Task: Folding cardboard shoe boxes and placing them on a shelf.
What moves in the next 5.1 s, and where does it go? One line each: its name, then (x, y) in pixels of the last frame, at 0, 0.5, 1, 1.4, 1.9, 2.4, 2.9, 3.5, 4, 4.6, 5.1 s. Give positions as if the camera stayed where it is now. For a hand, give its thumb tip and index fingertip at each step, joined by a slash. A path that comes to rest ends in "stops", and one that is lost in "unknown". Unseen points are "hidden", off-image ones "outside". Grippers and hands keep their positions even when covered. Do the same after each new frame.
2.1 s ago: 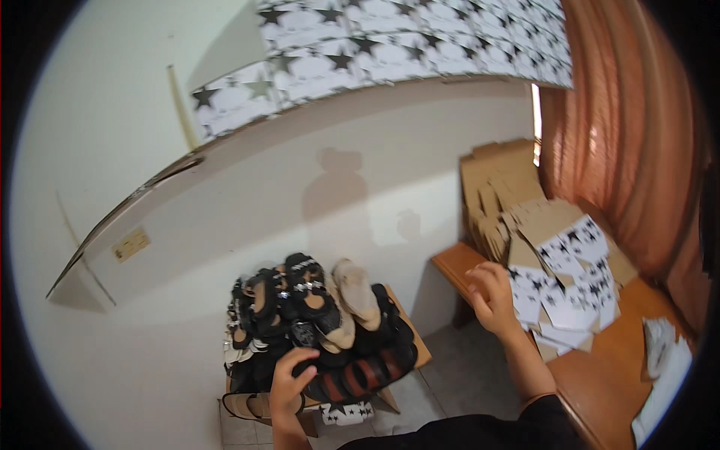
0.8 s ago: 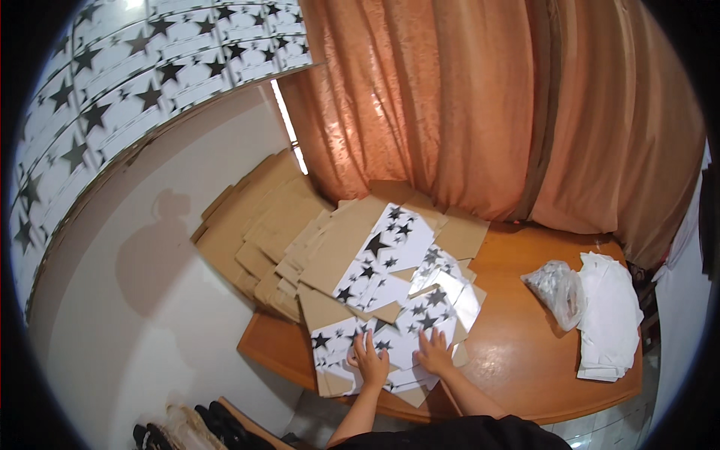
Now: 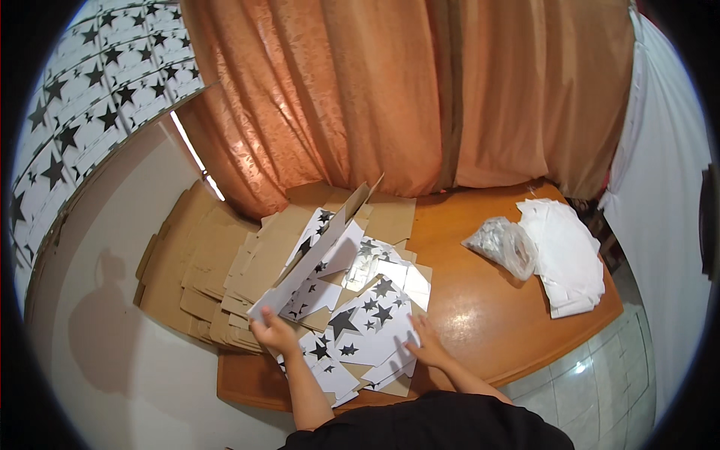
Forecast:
star-patterned cardboard shoe box: (315, 256) (416, 320) (483, 321) (485, 326) (488, 332) (489, 337) (481, 354) (495, 336) (502, 333) stops
left hand: (263, 307)/(265, 309) (299, 313)/(301, 293) (405, 325)/(409, 327) (380, 303)/(398, 299) (412, 286)/(435, 282) (432, 319)/(436, 323) (411, 306)/(418, 300) (418, 318)/(419, 300) (440, 363)/(427, 316) (450, 352)/(460, 340) (460, 350)/(458, 330)
right hand: (405, 345)/(411, 315) (532, 300)/(536, 284) (533, 315)/(527, 308) (518, 318)/(511, 321) (547, 287)/(534, 287) (531, 321)/(523, 324) (540, 321)/(534, 322) (528, 337)/(537, 313) (533, 329)/(538, 311) (547, 345)/(550, 312) (523, 338)/(531, 314)

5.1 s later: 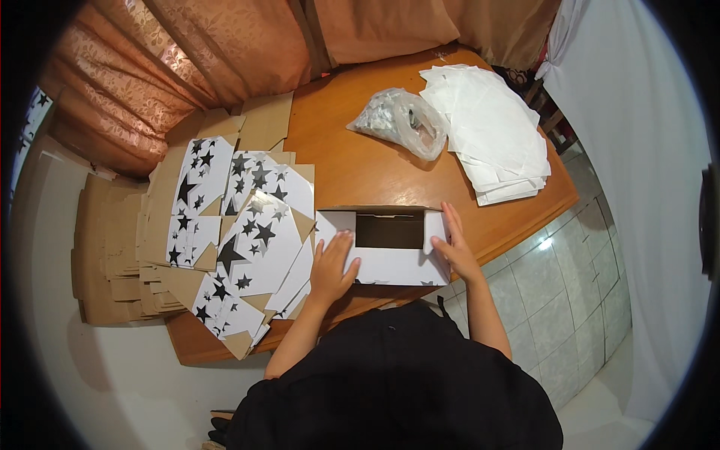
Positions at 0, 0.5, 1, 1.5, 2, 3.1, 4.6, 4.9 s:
star-patterned cardboard shoe box: (385, 247) (394, 244) (401, 246) (404, 241) (403, 244) (377, 220) (428, 192) (416, 178)
white tissue paper sheet: hidden hidden hidden hidden hidden (483, 122) (498, 124) (489, 125)
left hand: (356, 259)/(348, 235) (332, 244)/(316, 222) (334, 237)/(327, 219) (347, 237)/(320, 212) (298, 220)/(317, 222) (346, 273)/(337, 252) (403, 272)/(396, 263) (403, 262)/(393, 261)
right hand: (433, 238)/(443, 204) (425, 243)/(439, 212) (426, 241)/(437, 212) (420, 239)/(436, 210) (456, 218)/(440, 221) (430, 251)/(429, 231) (495, 162)/(496, 151) (505, 171)/(504, 168)

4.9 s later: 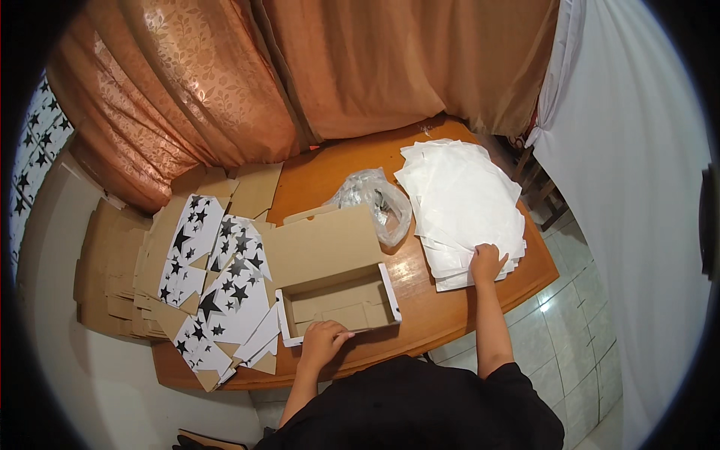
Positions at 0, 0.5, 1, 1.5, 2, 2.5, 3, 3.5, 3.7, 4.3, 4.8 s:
star-patterned cardboard shoe box: (333, 281) (337, 306) (337, 306) (337, 306) (337, 306) (337, 306) (337, 306) (329, 276) stops
white tissue paper sheet: (466, 205) (470, 214) (470, 284) (327, 275) (325, 288) (337, 289) (336, 290) (334, 291) (341, 300) stops
left hand: (352, 338)/(345, 336) (386, 305)/(377, 274) (409, 283)/(411, 269) (284, 267)/(288, 262) (284, 269)/(287, 267) (301, 272)/(286, 253) unknown
right hand: (477, 252)/(477, 249) (480, 267)/(479, 263) (537, 332)/(538, 311) (401, 307)/(408, 292) (389, 327)/(397, 325) (397, 332)/(402, 337) (389, 337)/(394, 318) (384, 330)/(380, 323) (382, 331)/(377, 325) (394, 237)/(392, 236) (388, 225)/(390, 220)

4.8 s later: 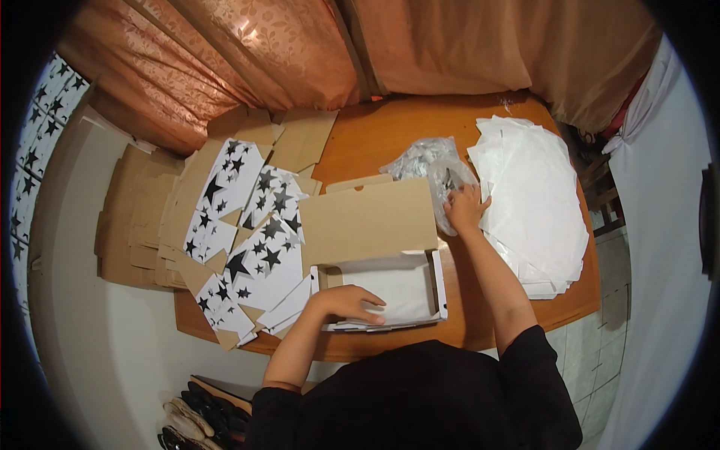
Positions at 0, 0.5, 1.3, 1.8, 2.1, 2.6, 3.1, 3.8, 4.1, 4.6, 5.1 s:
star-patterned cardboard shoe box: (375, 259) (375, 259) (375, 257) (375, 257) (375, 257) (374, 261) (372, 263) (373, 288) stops
small silica gel packet: hidden (449, 225) (398, 298) (395, 300) (387, 295) (384, 295) (384, 295) hidden hidden hidden hidden
left hand: (382, 318)/(382, 307) (374, 306)/(364, 304) (361, 274)/(358, 262) (369, 305)/(367, 301) (372, 310)/(371, 305) (364, 303)/(362, 300) (371, 331)/(369, 322) (386, 341)/(387, 333) (381, 339)/(387, 335) (356, 318)/(353, 309) (348, 316)/(348, 308)
right hand: (448, 204)/(452, 199) (447, 223)/(451, 220) (401, 302)/(405, 295) (402, 301)/(405, 299) (398, 295)/(401, 293) (419, 238)/(438, 208) (427, 214)/(446, 190) (401, 319)/(434, 282) (410, 320)/(426, 296) (415, 314)/(427, 295) (418, 314)/(445, 285)

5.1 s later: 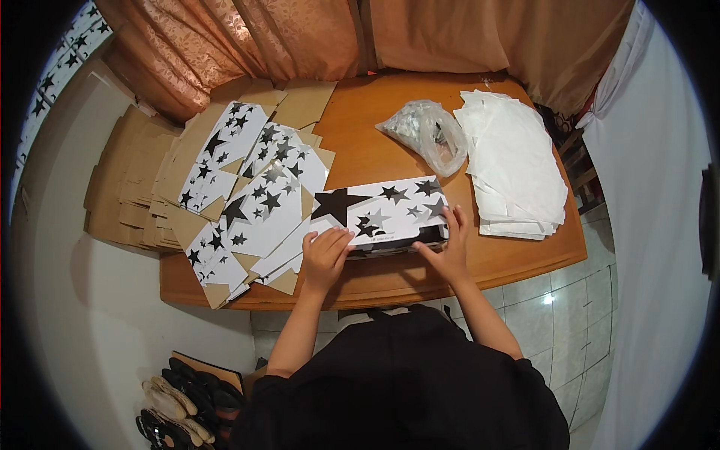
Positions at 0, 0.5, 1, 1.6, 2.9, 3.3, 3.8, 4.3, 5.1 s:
star-patterned cardboard shoe box: (379, 216) (380, 213) (380, 209) (376, 196) (377, 191) stops
left hand: (351, 246)/(351, 235) (352, 248)/(353, 239) (359, 244)/(343, 217) (358, 228)/(315, 200) (350, 231)/(344, 216) (349, 229)/(344, 214) unknown
right hand: (418, 243)/(443, 211) (420, 242)/(428, 232) (414, 240)/(442, 208) (404, 221)/(437, 188) (419, 216)/(418, 204) (391, 226)/(386, 219) (391, 221)/(388, 210) (388, 220)/(391, 211) (408, 189)/(412, 182)

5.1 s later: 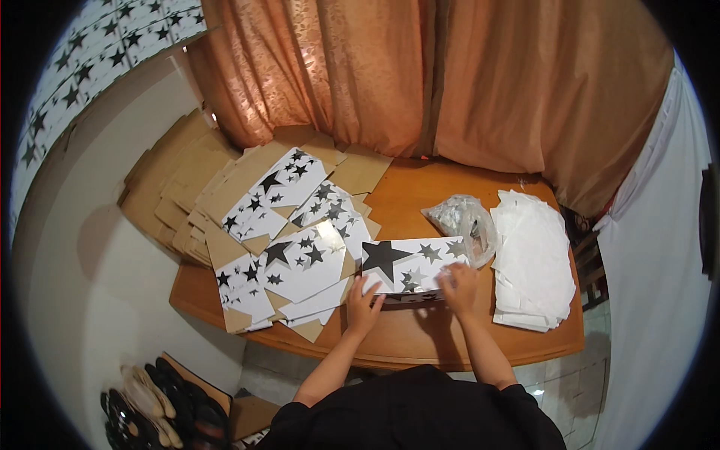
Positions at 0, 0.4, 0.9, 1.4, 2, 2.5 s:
star-patterned cardboard shoe box: (414, 269) (414, 267) (340, 311) hidden hidden hidden
left hand: (384, 297)/(379, 284) (368, 302)/(348, 296) (284, 344)/(283, 326) unknown
right hand: (443, 274)/(447, 268) (459, 240)/(457, 238) (430, 294)/(421, 276) outside/(177, 411) unknown

